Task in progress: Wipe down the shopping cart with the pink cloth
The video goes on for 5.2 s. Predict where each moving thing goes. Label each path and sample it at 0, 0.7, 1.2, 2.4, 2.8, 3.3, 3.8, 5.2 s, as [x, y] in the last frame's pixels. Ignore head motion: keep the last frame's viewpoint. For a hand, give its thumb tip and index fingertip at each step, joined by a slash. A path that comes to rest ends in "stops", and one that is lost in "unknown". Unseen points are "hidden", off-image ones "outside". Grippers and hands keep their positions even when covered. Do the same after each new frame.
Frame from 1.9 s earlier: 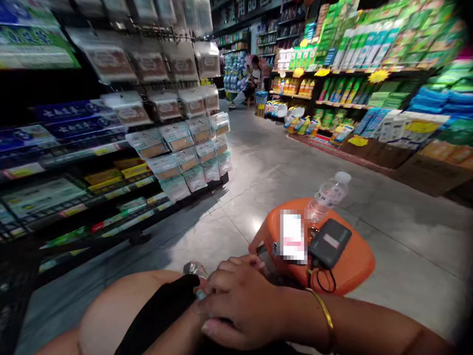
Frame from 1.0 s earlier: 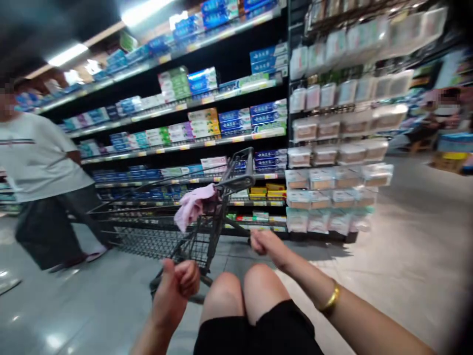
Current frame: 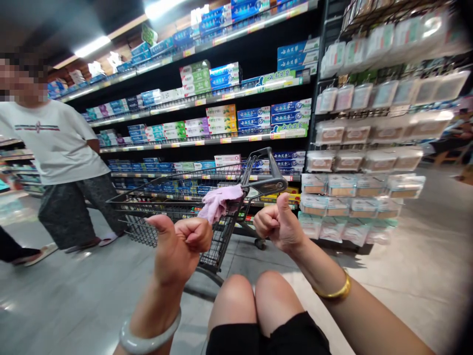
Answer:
pink cloth: [219, 201] [219, 201] [210, 203] [251, 173] [265, 172] [291, 169] [278, 165] [268, 161]
black wire shopping cart: [191, 217] [191, 217] [191, 217] [186, 213] [187, 215] [195, 205] [198, 202] [199, 200]
left hand: [151, 214]/[187, 245] [172, 198]/[207, 234] [150, 209]/[189, 234] [240, 185]/[243, 171] [256, 190]/[246, 173] [284, 174]/[279, 161] [278, 184]/[280, 173] [283, 182]/[283, 182]
right hand: [288, 192]/[279, 226] [280, 178]/[269, 218] [205, 205]/[214, 187] [261, 168]/[251, 168] [291, 166]/[281, 168] [303, 167]/[292, 165] [281, 166]/[278, 161] [275, 161]/[269, 160]

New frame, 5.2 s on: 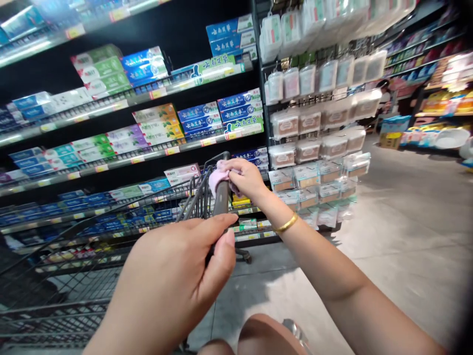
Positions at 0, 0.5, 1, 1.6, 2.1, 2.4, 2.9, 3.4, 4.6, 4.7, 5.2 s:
pink cloth: [220, 178] [217, 194] [222, 184] [219, 180] [220, 185] [219, 179] [214, 212] [246, 213] [243, 207] [240, 210] [235, 222]
black wire shopping cart: [118, 271] [120, 276] [122, 279] [91, 284] [57, 299] [43, 308] [52, 315] [72, 312] [105, 300] [106, 302] [108, 296]
right hand: [229, 177]/[219, 177] [228, 190]/[216, 191] [220, 184]/[219, 183] [220, 182]/[221, 183] [219, 185]/[219, 187] [222, 181]/[222, 183] [217, 207]/[220, 211] [245, 235]/[231, 240] [247, 221]/[246, 209] [243, 222]/[241, 210] [234, 233]/[236, 207]

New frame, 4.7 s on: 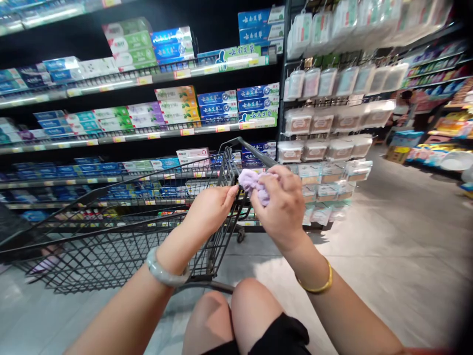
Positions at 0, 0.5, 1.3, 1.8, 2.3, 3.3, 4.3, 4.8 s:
pink cloth: [253, 184] [247, 194] [235, 202] [226, 222] [230, 217] [231, 230] [222, 251] [221, 255]
left hand: [238, 189]/[234, 205] [239, 189]/[237, 206] [220, 203]/[212, 214] [218, 204]/[212, 212] [220, 204]/[213, 212] [219, 204]/[213, 211] [201, 210]/[190, 218] [205, 211]/[195, 217]
right hand: [255, 194]/[255, 185] [245, 203]/[250, 182] [230, 215]/[228, 207] [222, 228]/[219, 222] [231, 220]/[226, 213] [226, 236]/[223, 235] [215, 255]/[214, 254] [212, 260]/[210, 260]

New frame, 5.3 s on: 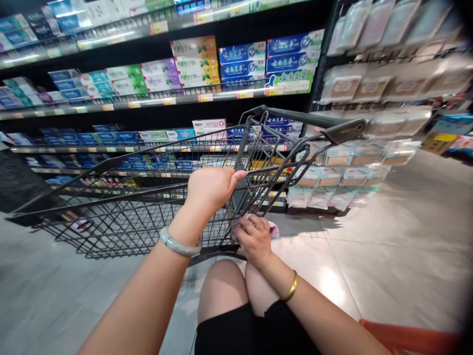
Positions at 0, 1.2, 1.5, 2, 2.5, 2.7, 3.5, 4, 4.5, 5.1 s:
pink cloth: [253, 227] [266, 215] [280, 196] [285, 180] [272, 183] [267, 183] [246, 185] [265, 190] [266, 185] [260, 196]
black wire shopping cart: [179, 197] [183, 208] [182, 205] [172, 207] [167, 209] [169, 210] [173, 209] [171, 206] stops
left hand: [246, 173]/[227, 181] [271, 171]/[247, 182] [277, 169]/[256, 181] [273, 169]/[256, 179] [245, 176]/[228, 189] [245, 177]/[227, 193] [237, 181]/[227, 191] [242, 176]/[227, 191] stops
right hand: [235, 232]/[234, 231] [271, 210]/[263, 208] [282, 193]/[275, 187] [290, 181]/[284, 175] [284, 183]/[275, 178] [281, 183]/[274, 179] [254, 188]/[247, 181] [269, 189]/[258, 191] [272, 188]/[262, 191] [266, 200]/[255, 203]

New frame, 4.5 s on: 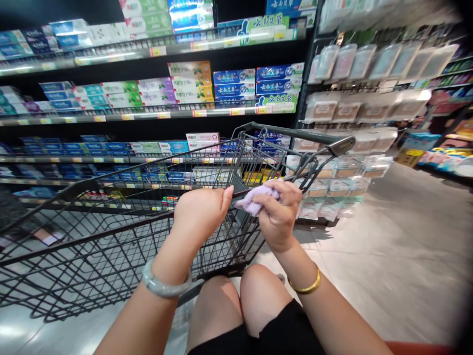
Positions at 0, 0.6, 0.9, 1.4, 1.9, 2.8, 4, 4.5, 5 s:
pink cloth: [256, 199] [251, 210] [255, 199] [248, 210] [248, 216] [250, 223] [239, 225] [237, 229] [236, 239]
right hand: [262, 202]/[252, 205] [256, 214]/[246, 217] [263, 200]/[252, 202] [247, 214]/[239, 213] [252, 218]/[245, 217] [242, 232]/[240, 233] [233, 232]/[238, 214] [235, 237]/[231, 224] [234, 247]/[226, 240]

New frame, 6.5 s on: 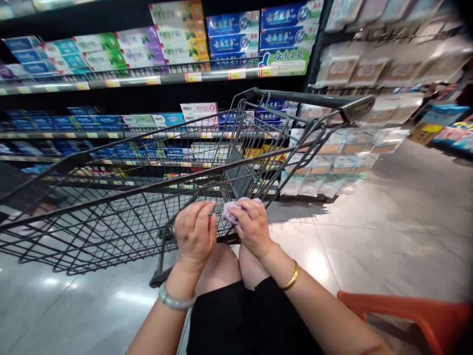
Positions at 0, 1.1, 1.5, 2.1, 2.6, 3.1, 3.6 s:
pink cloth: [235, 210] [230, 216] [230, 205] [208, 199] [203, 180] [215, 177] [217, 178]
black wire shopping cart: [169, 192] [172, 192] [167, 193] [165, 195] [159, 193] [164, 193] [156, 195]
left hand: [213, 217]/[214, 202] [208, 217]/[192, 201] [204, 216]/[201, 211] [203, 218]/[200, 210] [186, 215]/[187, 200] [162, 186]/[158, 194] [171, 186]/[171, 193]
right hand: [235, 219]/[228, 212] [230, 224]/[224, 216] [230, 214]/[225, 203] [212, 204]/[201, 196] [209, 187]/[199, 174] [210, 181]/[202, 165] [218, 183]/[210, 167]

